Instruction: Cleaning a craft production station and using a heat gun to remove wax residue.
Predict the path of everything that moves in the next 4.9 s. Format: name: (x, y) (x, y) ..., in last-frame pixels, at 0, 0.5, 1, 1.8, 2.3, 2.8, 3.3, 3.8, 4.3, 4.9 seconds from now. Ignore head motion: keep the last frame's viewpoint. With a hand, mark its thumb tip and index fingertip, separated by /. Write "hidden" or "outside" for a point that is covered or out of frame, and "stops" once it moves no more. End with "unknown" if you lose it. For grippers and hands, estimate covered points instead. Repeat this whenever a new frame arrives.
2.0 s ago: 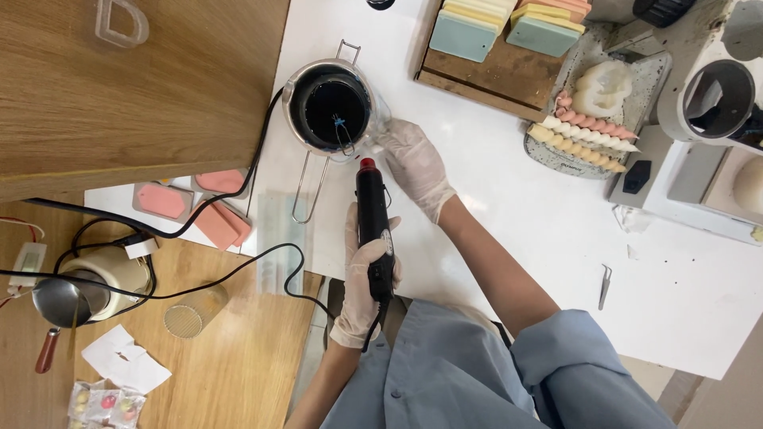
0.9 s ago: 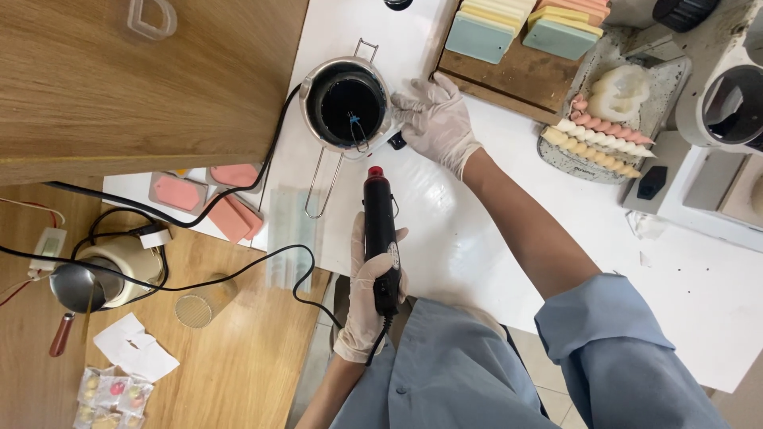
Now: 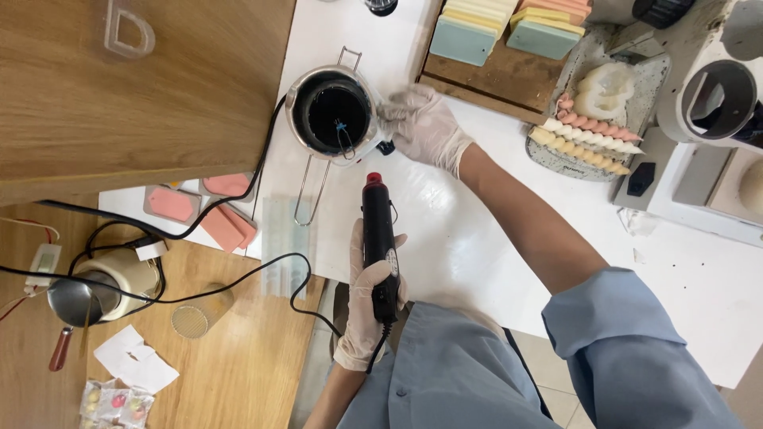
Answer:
black heat gun with red nozzle: (379, 244) (394, 236) (397, 248) (241, 305) (177, 279) (170, 267) (238, 254) (312, 243) (319, 235) (259, 192)
steel melting pot with wire handle: (331, 113) (331, 113) (331, 113) (331, 113) (331, 113) (330, 103) (563, 128) outside outside (716, 88)
crumpled white tissue: (387, 116) (378, 99) (376, 140) (356, 226) (304, 225) (322, 209) (522, 260) (710, 229) (720, 236) (551, 254)
left hand: (384, 267)/(360, 217) (399, 254)/(379, 206) (403, 266)/(378, 221) (233, 335)/(239, 257) (159, 303)/(184, 235) (152, 290)/(177, 225) (224, 280)/(237, 209) (305, 267)/(309, 197) (307, 251)/(314, 187) (247, 197)/(259, 157)
right hand: (395, 122)/(381, 117) (387, 121)/(373, 105) (380, 154)/(372, 143) (358, 203)/(351, 226) (300, 199)/(296, 184) (331, 176)/(312, 180) (546, 221)/(513, 218) outside/(716, 179) outside/(731, 173) (579, 248)/(565, 227)

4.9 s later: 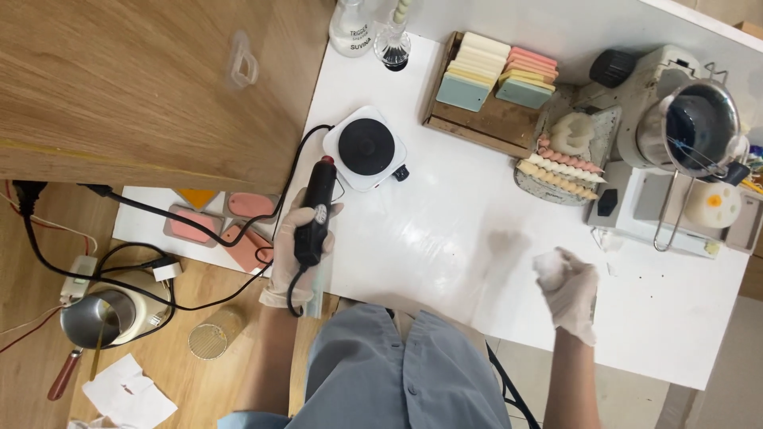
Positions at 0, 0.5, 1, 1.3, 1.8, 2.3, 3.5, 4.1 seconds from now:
black heat gun with red nozzle: (316, 210) (288, 166) (316, 100) (331, 95) (327, 82) (316, 100) (286, 200) (275, 217)
crumpled white tissue: (548, 267) (432, 183) (401, 111) (408, 116) (392, 123) (390, 127) (335, 118) (318, 124)
left hand: (311, 212)/(314, 183) (273, 161)/(299, 158) (295, 85)/(316, 93) (311, 77)/(337, 85) (305, 65)/(333, 76) (294, 84)/(336, 97) (259, 192)/(305, 209) (247, 212)/(290, 223)
right hand: (571, 259)/(557, 244) (440, 186)/(440, 180) (409, 119)/(405, 108) (408, 125)/(405, 115) (399, 140)/(390, 124) (399, 142)/(390, 134) (336, 103)/(345, 119) (310, 122)/(338, 128)

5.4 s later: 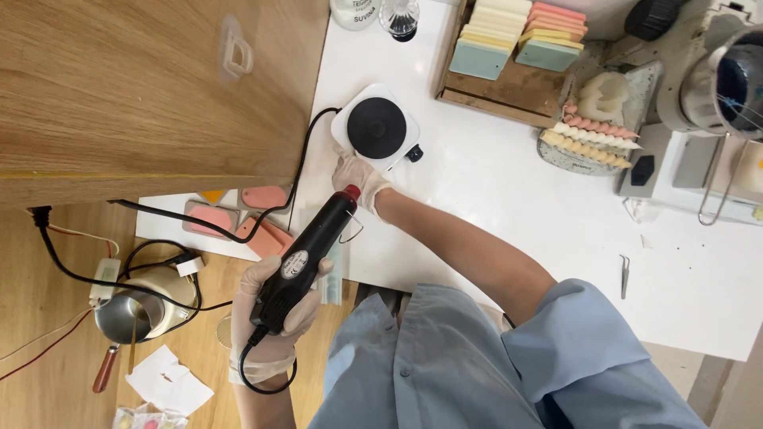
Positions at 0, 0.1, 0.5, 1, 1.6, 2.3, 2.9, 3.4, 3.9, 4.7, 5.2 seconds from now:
black heat gun with red nozzle: (304, 260) (304, 259) (318, 215) (328, 206) (313, 273) (287, 318) (298, 332) (298, 344) (328, 334) (387, 336) (398, 321)
steel melting pot with wire handle: (730, 86) (730, 86) (730, 86) (730, 86) outside (362, 122) (354, 133) (376, 157) stops
crumpled white tissue: (341, 160) (356, 174) (486, 176) (706, 235) (718, 206) (394, 212) (384, 214) (447, 230) (526, 233) (426, 326) hidden
left hand: (269, 258)/(321, 266) (270, 259)/(322, 270) (290, 211)/(338, 218) (291, 199)/(336, 198) (284, 269)/(324, 272) (266, 317)/(297, 294) (282, 331)/(312, 316) (279, 341)/(305, 331) (298, 330)/(331, 327) (387, 337)/(394, 317) (312, 401)/(329, 403)
right hand: (349, 176)/(351, 175) (360, 193)/(361, 193) (483, 186)/(487, 181) outside/(701, 184) outside/(715, 185) (397, 185)/(381, 207) (383, 188)/(371, 211) (447, 212)/(433, 198) (525, 233)/(529, 225) (417, 342)/(400, 297) (410, 319)/(391, 294)

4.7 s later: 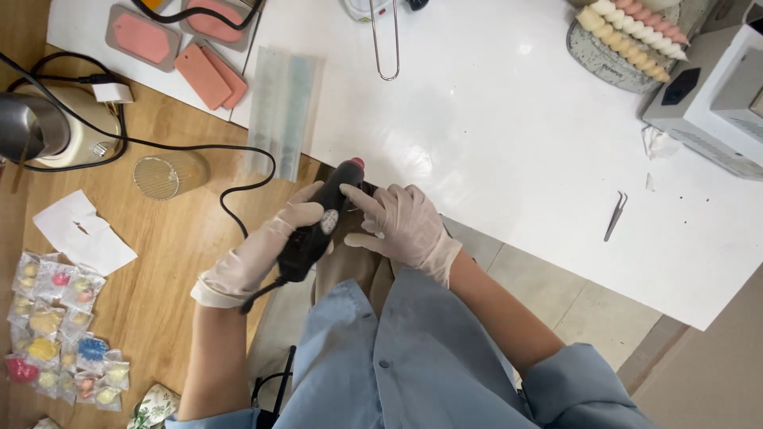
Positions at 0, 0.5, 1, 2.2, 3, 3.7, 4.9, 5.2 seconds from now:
black heat gun with red nozzle: (322, 219) (341, 210) (321, 217) (248, 125) (196, 164) (215, 175) (260, 189) (275, 200)
crumpled white tissue: (373, 223) hidden hidden (432, 141) (353, 82) (359, 121) (355, 173) (399, 104)
left hand: (315, 208)/(333, 197) (204, 264)/(230, 276) (342, 246)/(301, 184) (274, 126)/(258, 100) (225, 167)/(205, 140) (238, 176)/(216, 150) (279, 188)/(254, 161) (290, 203)/(264, 179)
right hand: (359, 240)/(349, 182) (357, 214)/(338, 173) (320, 201)/(306, 181) (430, 145)/(430, 132) (363, 106)/(340, 79) (387, 132)/(354, 111) (386, 153)/(365, 139) (418, 124)/(389, 100)

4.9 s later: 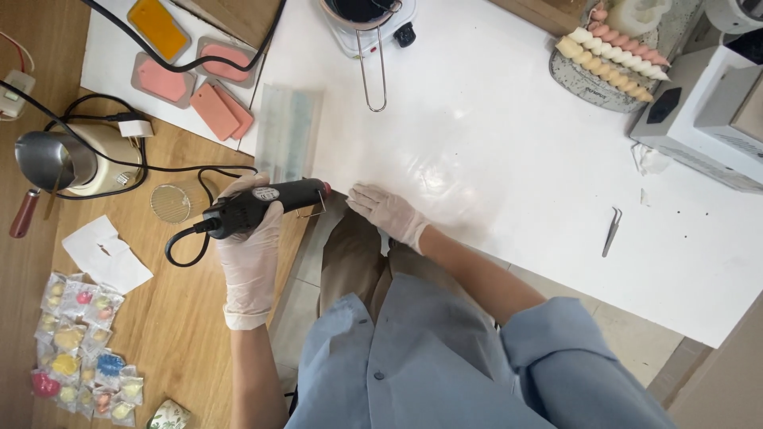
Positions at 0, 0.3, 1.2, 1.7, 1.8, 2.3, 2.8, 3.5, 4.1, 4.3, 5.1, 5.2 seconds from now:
black heat gun with red nozzle: (265, 205) (277, 215) (292, 244) (309, 223) (312, 233) (328, 232) (317, 241) (332, 254) (335, 266) (333, 264) (349, 225) (361, 204)
crumpled white tissue: (358, 195) (398, 131) (397, 181) (434, 251) (433, 260) (447, 284) (454, 284) (472, 310) (477, 307) (469, 306) (500, 253) (526, 233)
left hand: (282, 204)/(260, 180) (291, 217)/(268, 195) (307, 244)/(286, 222) (324, 231)/(314, 206) (328, 234)/(318, 206) (338, 232)/(336, 208) (325, 244)/(325, 218) (340, 259)/(341, 231) (343, 268)/(344, 240) (343, 267)/(345, 242) (361, 222)/(353, 194) (370, 205)/(363, 178)
right hand: (387, 176)/(367, 164) (416, 149)/(388, 128) (410, 196)/(387, 174) (438, 263)/(443, 229) (441, 267)/(452, 240) (453, 302)/(460, 267) (450, 314)/(469, 272) (470, 331)/(484, 298) (478, 318)/(485, 296) (478, 314)/(478, 306) (509, 267)/(508, 242) (534, 250)/(534, 220)

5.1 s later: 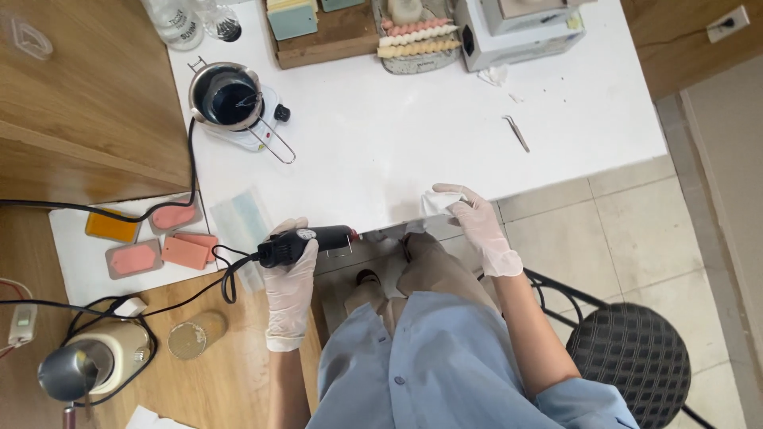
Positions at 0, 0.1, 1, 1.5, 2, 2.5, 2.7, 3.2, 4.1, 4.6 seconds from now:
black heat gun with red nozzle: (306, 243) (306, 224) (312, 207) (312, 197) (295, 178) (283, 167) (285, 165) (264, 68) (274, 33) (274, 33)
crumpled white tissue: (439, 201) (445, 175) (420, 120) (426, 134) (432, 105) (423, 103) (427, 112) (432, 115) (419, 85) (407, 85)
left hand: (312, 235)/(296, 221) (312, 220)/(296, 206) (317, 206)/(296, 196) (316, 195)/(293, 182) (299, 178)/(275, 164) (288, 165)/(267, 150) (290, 163)/(269, 149) (281, 63)/(251, 50) (282, 12)/(242, 38) (279, 12)/(242, 32)
right hand: (452, 205)/(438, 190) (460, 183)/(444, 163) (425, 130)/(419, 125) (426, 137)/(424, 138) (420, 112)/(423, 102) (422, 117)/(419, 106) (429, 116)/(425, 121) (435, 120)/(434, 113) (420, 86)/(415, 82) (413, 90)/(410, 84)

